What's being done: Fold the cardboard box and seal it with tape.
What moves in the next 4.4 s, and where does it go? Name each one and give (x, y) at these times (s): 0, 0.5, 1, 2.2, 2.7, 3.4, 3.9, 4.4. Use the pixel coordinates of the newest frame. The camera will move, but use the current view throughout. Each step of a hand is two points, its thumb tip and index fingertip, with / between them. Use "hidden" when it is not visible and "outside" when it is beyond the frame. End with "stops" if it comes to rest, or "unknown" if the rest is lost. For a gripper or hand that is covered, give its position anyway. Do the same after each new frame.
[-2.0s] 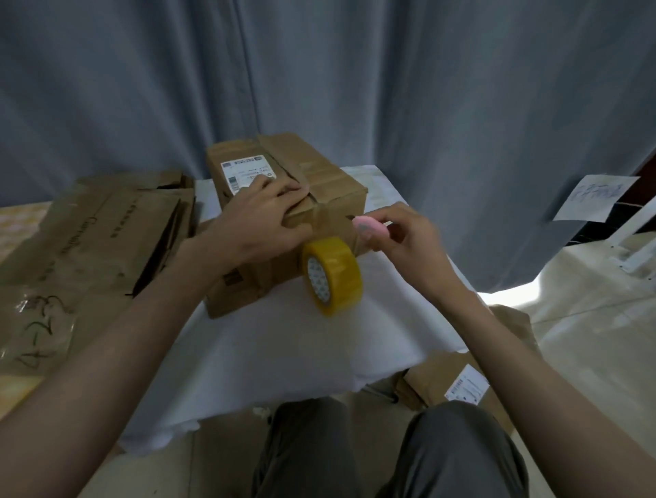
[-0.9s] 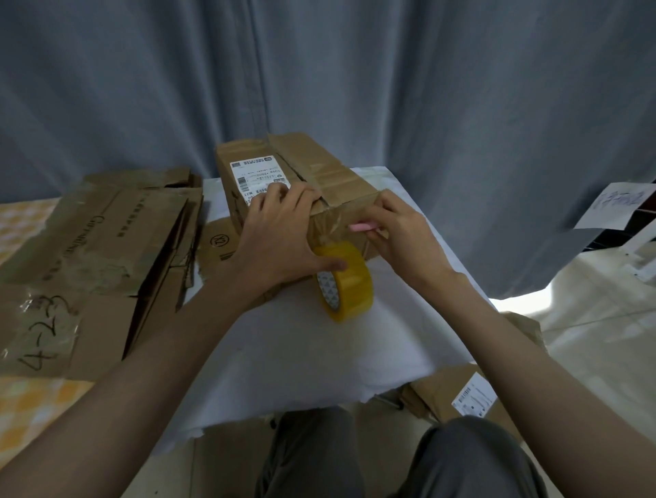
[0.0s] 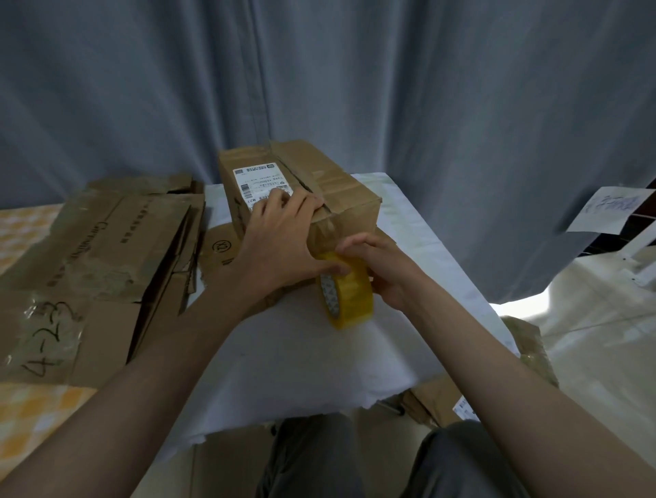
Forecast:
brown cardboard box with white label: (297, 214) (299, 215) (296, 218) (291, 232) (287, 249) (297, 269) stops
yellow tape roll: (344, 290) (365, 305) (389, 292) (367, 272) (400, 248) (451, 272) (455, 279) (455, 302)
left hand: (353, 259)/(320, 201) (336, 218)/(322, 195) (332, 219)/(331, 184) (281, 156)/(266, 153) (279, 186)/(237, 173) (447, 194)/(431, 190) (438, 206)/(440, 206) (384, 131)/(383, 128)
right hand: (337, 248)/(337, 243) (355, 257)/(354, 256) (386, 248)/(389, 250) (373, 219)/(370, 219) (402, 199)/(406, 199) (464, 207)/(453, 210) (448, 265)/(442, 271) (452, 267)/(437, 283)

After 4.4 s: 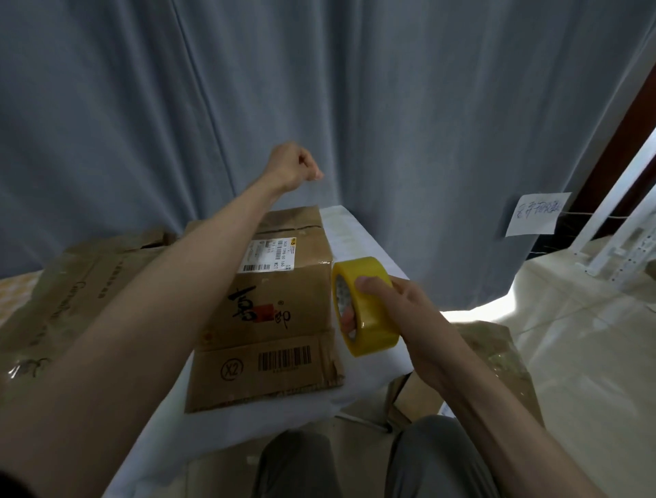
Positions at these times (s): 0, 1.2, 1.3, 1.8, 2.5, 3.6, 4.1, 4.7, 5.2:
brown cardboard box with white label: (264, 300) (264, 300) (264, 300) (253, 299) (250, 293) stops
yellow tape roll: (365, 305) (338, 309) (338, 307) (340, 331) (339, 328) stops
small pink box cutter: hidden hidden hidden hidden (355, 292) (341, 277) (337, 277) (374, 282) hidden
left hand: (318, 176)/(317, 174) (315, 194)/(313, 187) (321, 195)/(312, 211) (331, 244)/(325, 220) (345, 302)/(326, 246) (342, 299)/(325, 245) stops
right hand: (361, 279)/(352, 293) (326, 279)/(321, 286) (327, 278)/(321, 284) (332, 297)/(323, 313) (346, 293)/(341, 287) (345, 278)/(333, 273) (341, 276)/(329, 272) (368, 284)/(372, 280) (341, 278)/(338, 291)

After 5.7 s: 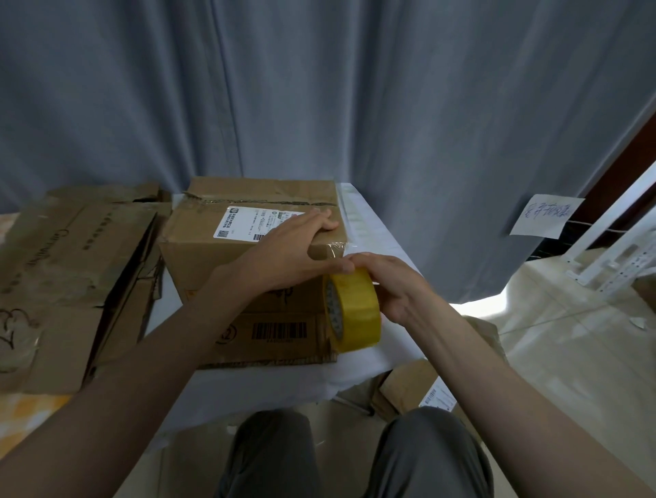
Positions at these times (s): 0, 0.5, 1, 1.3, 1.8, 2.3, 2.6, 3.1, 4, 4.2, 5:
brown cardboard box with white label: (254, 262) (254, 262) (256, 262) (252, 259) (252, 259) (252, 259) (254, 259) (252, 260) (241, 261) (240, 262) (247, 260)
yellow tape roll: (352, 309) (364, 326) (384, 290) (388, 305) (380, 299) (398, 293) (399, 261) (383, 270) stops
left hand: (356, 265)/(340, 218) (346, 255)/(333, 229) (349, 240)/(334, 223) (390, 260)/(387, 252) (377, 247)/(372, 251) (383, 237)/(380, 239) (361, 228)/(358, 199) (343, 252)/(341, 219) (328, 264)/(331, 234) (334, 273)/(330, 234) (333, 238)/(333, 238)
right hand: (336, 261)/(336, 264) (356, 284)/(354, 281) (390, 257)/(387, 254) (385, 258)/(386, 258) (381, 282)/(395, 243) (398, 268)/(398, 263) (394, 247)/(393, 234) (366, 292)/(365, 269) (328, 188)/(330, 188) (333, 191)/(332, 191) (335, 206)/(337, 203)

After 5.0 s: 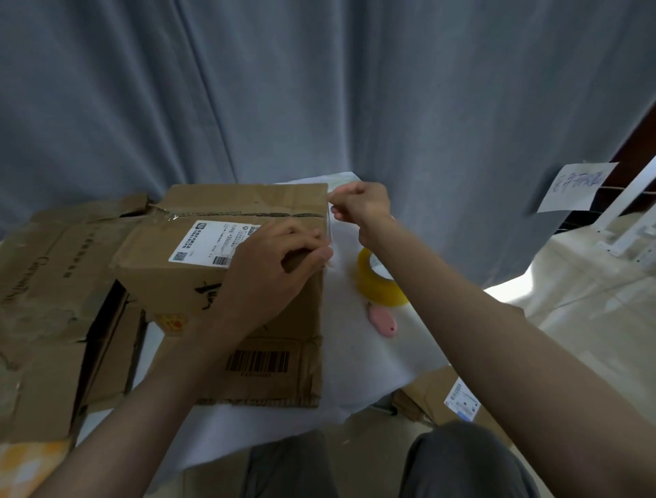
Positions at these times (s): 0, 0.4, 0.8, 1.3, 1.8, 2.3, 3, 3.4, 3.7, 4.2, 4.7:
brown cardboard box with white label: (228, 282) (227, 286) (226, 286) (225, 287) (226, 285) (226, 282) (225, 274) (216, 268) (214, 267) (200, 246) (224, 249)
left hand: (326, 246)/(328, 243) (320, 241)/(326, 240) (307, 242)/(325, 242) (317, 255)/(329, 248) (328, 254)/(323, 248) (322, 244)/(316, 227) (146, 235)/(121, 223) (131, 251)/(127, 265) (116, 222)/(115, 213) (133, 222)/(103, 212) (179, 273)/(156, 238)
right hand: (332, 203)/(333, 199) (334, 230)/(329, 234) (332, 260)/(329, 264) (327, 270)/(328, 270) (351, 236)/(340, 229) (338, 217)/(325, 232) (303, 217)/(307, 228) (294, 179)/(301, 182) (250, 230)/(280, 238) (221, 210)/(240, 217) (369, 281)/(377, 277)

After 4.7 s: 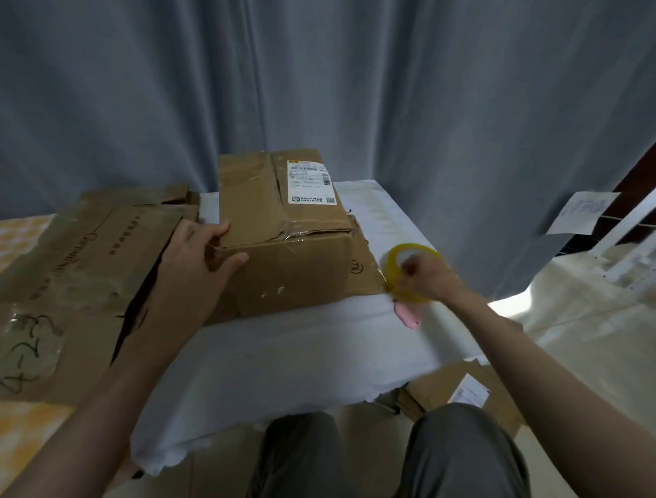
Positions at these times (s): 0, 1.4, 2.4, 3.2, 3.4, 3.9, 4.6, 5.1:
yellow tape roll: (412, 272) (409, 330) (379, 254) (400, 215) (399, 213) (397, 205) (396, 206) (397, 221)
left hand: (244, 252)/(225, 220) (339, 254)/(346, 259) (192, 216)/(202, 222) (222, 229)/(214, 232) (225, 231)/(216, 238) (241, 228)/(228, 205) (296, 259)/(283, 235) (313, 272)/(290, 224)
right hand: (398, 278)/(404, 276) (394, 299)/(384, 306) (361, 195)/(374, 228) (352, 178)/(386, 173) (350, 177)/(385, 171) (345, 172)/(384, 155) (337, 183)/(377, 170) (342, 201)/(377, 192)

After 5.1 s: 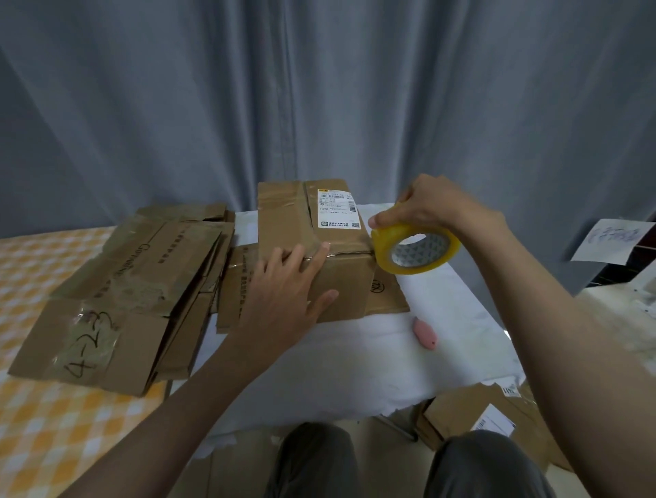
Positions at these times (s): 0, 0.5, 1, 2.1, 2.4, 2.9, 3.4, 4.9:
brown cardboard box with white label: (313, 253) (314, 252) (316, 254) (329, 255) (326, 253) (325, 253) (328, 252) (329, 257)
yellow tape roll: (415, 242) (422, 268) (406, 285) (396, 285) (387, 286) (404, 282) (406, 285) (419, 289)
small pink box cutter: (424, 334) (424, 334) (424, 334) (427, 276) (405, 268) (438, 330) stops
left hand: (336, 286)/(317, 242) (338, 290)/(318, 246) (341, 286)/(319, 247) (407, 261)/(407, 253) (405, 255)/(408, 255) (407, 262)/(405, 253) (407, 253)/(396, 234) (427, 253)/(411, 246)
right hand: (365, 222)/(398, 215) (379, 247)/(404, 241) (429, 240)/(429, 255) (420, 269)/(423, 265) (401, 260)/(403, 259) (429, 335)/(430, 327) (394, 251)/(385, 250) (428, 256)/(422, 257)

